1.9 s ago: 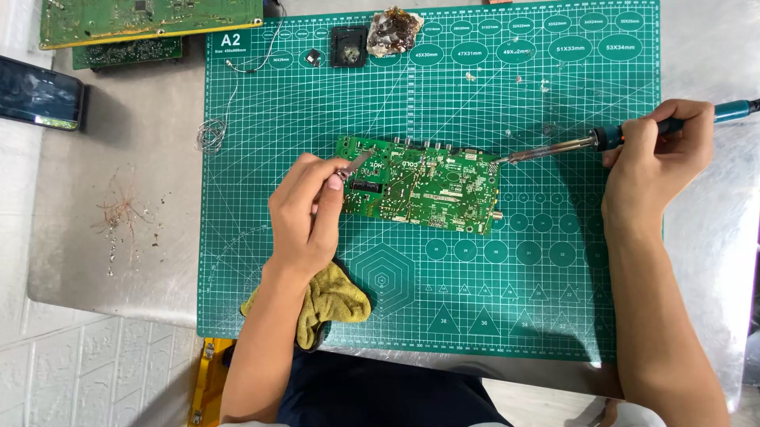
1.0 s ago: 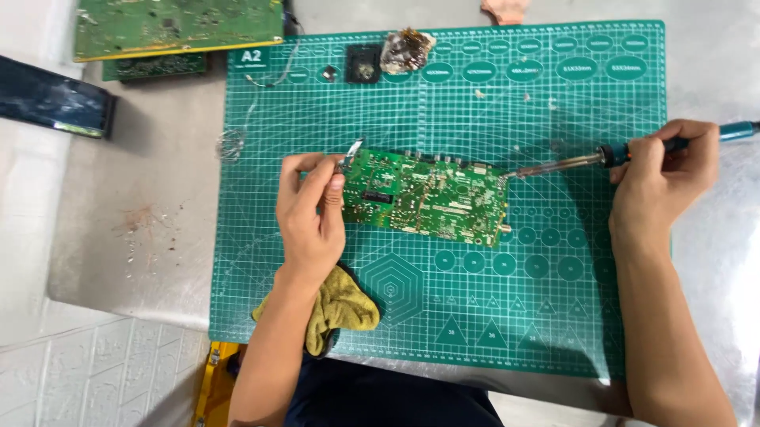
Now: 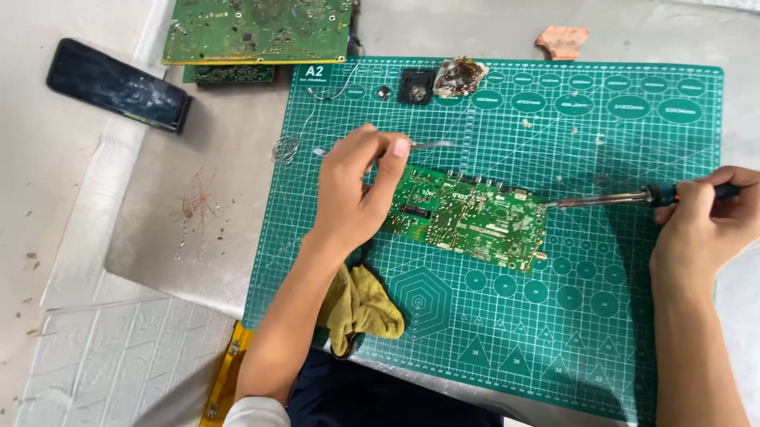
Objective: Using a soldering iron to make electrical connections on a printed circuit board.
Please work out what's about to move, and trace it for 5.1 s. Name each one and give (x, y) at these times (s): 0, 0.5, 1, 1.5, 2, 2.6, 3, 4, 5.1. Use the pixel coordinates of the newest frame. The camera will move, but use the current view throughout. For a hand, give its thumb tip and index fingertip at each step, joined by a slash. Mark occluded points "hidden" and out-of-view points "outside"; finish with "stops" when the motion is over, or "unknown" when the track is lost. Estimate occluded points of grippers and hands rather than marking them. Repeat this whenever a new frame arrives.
metal tweezers: (387, 147) (424, 183) (435, 199) (433, 191) (430, 192) (432, 199) (434, 197) (432, 191) (422, 189)
left hand: (401, 155)/(409, 163) (441, 186)/(430, 176) (466, 207)/(446, 196) (455, 194)/(454, 176) (453, 193)/(451, 174) (457, 196)/(444, 192) (454, 197)/(453, 186) (433, 184)/(476, 180) (420, 188)/(464, 179)

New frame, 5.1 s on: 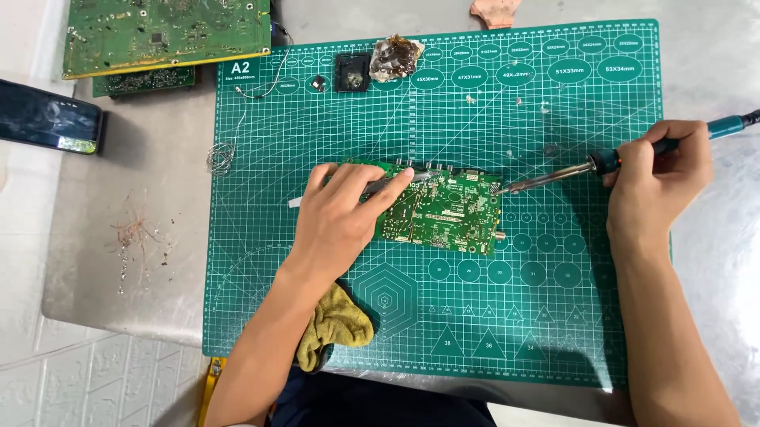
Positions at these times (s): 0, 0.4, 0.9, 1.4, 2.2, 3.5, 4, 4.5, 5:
teal soldering iron: (606, 161) (606, 161) (605, 163) (610, 162) (610, 158) (611, 158) (602, 165) (559, 174) (550, 177)
metal tweezers: (366, 189) (369, 188) (367, 189) (366, 192) (367, 193) (367, 194) (377, 209) stops
left hand: (366, 188)/(407, 173) (365, 190)/(411, 174) (366, 190)/(407, 173) (380, 187)/(408, 172) (386, 187)/(409, 174) (385, 191)/(407, 176) (412, 216)/(422, 203) (409, 212)/(408, 212) (405, 211)/(404, 209)
right hand: (632, 143)/(644, 144) (635, 146)/(645, 143) (632, 147)/(643, 146) (638, 148)/(648, 144) (638, 145)/(651, 141) (640, 144)/(654, 144) (629, 145)/(641, 146) (581, 155)/(598, 157) (568, 159)/(586, 160)

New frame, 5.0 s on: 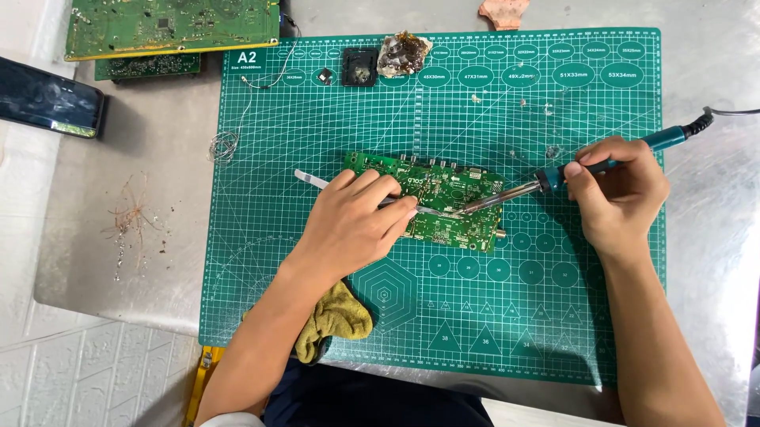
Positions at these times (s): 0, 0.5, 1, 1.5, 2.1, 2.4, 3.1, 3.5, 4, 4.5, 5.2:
teal soldering iron: (552, 178) (552, 179) (550, 179) (549, 180) (551, 177) (548, 178) (616, 160) (616, 161) (610, 160) stops
right hand: (570, 161)/(589, 163) (574, 161)/(592, 163) (569, 161)/(590, 163) (569, 164)/(587, 163) (570, 160)/(591, 162) (569, 161)/(588, 163) (650, 146)/(664, 153) (646, 148)/(658, 149) (642, 148)/(652, 150) (640, 149)/(651, 149) (658, 154)/(651, 152)

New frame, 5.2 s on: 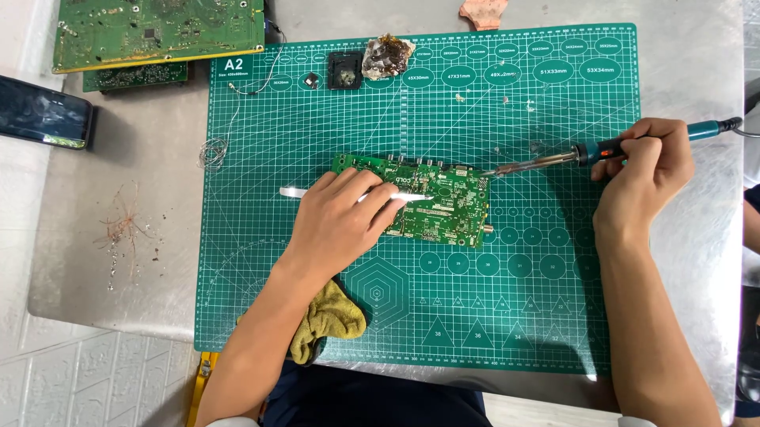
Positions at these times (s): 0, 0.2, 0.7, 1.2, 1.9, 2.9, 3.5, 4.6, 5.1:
teal soldering iron: (589, 152) (590, 154) (590, 155) (573, 178) (560, 186) (558, 184) stops
left hand: (399, 197)/(393, 194) (398, 195)/(390, 190) (397, 195)/(389, 189) (408, 207)/(399, 201) stops
right hand: (636, 144)/(629, 143) (639, 144)/(631, 148) (636, 144)/(631, 145) (606, 159)/(611, 154) (587, 158)/(594, 153) (582, 155)/(590, 152) (577, 156)/(581, 152) stops

